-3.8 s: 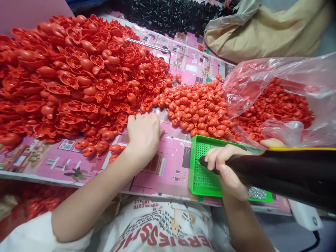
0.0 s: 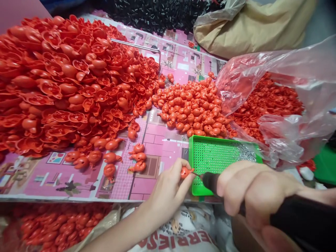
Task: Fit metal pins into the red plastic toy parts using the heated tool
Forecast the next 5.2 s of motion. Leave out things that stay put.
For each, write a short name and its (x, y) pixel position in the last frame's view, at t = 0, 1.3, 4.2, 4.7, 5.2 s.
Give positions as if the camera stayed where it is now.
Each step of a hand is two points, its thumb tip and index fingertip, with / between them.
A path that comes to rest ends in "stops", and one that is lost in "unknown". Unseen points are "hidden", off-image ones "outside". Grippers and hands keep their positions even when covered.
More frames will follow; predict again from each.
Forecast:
black electric tool with yellow lever: (276, 210) (290, 197) hidden (280, 204) (285, 193)
red plastic toy part: hidden hidden (184, 180) (150, 173) hidden
left hand: (191, 174)/(191, 174) (148, 118)/(137, 115) (194, 182)/(193, 181) (155, 172)/(156, 170) (171, 131)/(165, 124)
right hand: (257, 231)/(296, 230) (265, 188)/(260, 195) unknown

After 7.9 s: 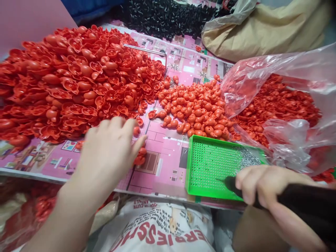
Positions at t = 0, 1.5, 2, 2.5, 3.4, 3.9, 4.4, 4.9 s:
black electric tool with yellow lever: (286, 201) (266, 216) (253, 214) (276, 197) (263, 211) (255, 220) (284, 201) (278, 187)
red plastic toy part: hidden (145, 127) (145, 127) (145, 127) (183, 169) (186, 179) hidden hidden
left hand: (144, 135)/(137, 131) (193, 178)/(193, 175) (192, 184)/(196, 182) (135, 146)/(124, 145) (190, 173)/(190, 171) (189, 183)/(192, 183) (141, 148)/(134, 147) (173, 128)/(162, 121)
right hand: (267, 200)/(269, 214) outside (239, 238)/(239, 241) (267, 194)/(262, 200) unknown

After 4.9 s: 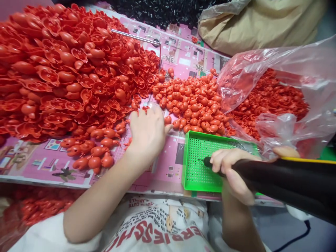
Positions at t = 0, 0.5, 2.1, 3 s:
black electric tool with yellow lever: (273, 181) (275, 207) hidden (272, 208)
red plastic toy part: (167, 120) (174, 152) hidden hidden
red plastic toy part: hidden hidden (174, 122) (176, 158)
left hand: (169, 124)/(156, 117) (177, 157)/(176, 152) (146, 145)/(132, 136) (179, 160)/(181, 156)
right hand: (223, 169)/(225, 174) (290, 232)/(278, 228) unknown

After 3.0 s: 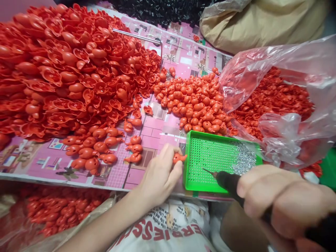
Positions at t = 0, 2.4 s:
left hand: (181, 160)/(182, 156) (188, 166)/(188, 172)

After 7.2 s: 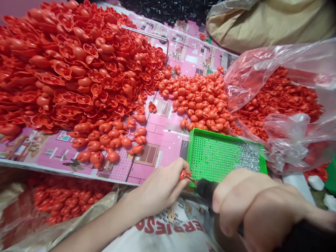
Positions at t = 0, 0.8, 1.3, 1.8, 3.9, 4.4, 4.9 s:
black electric tool with yellow lever: (268, 224) hidden hidden hidden (287, 220) hidden hidden
red plastic toy part: (184, 124) (184, 124) (188, 125) (185, 167) hidden hidden hidden
red plastic toy part: hidden hidden hidden hidden (188, 166) (188, 172) (180, 171)
left hand: (186, 179)/(188, 177) (148, 148)/(141, 143) (187, 127)/(185, 127) (191, 168)/(188, 167) (196, 166)/(192, 165) (195, 175)/(195, 175) (183, 173)/(180, 171)

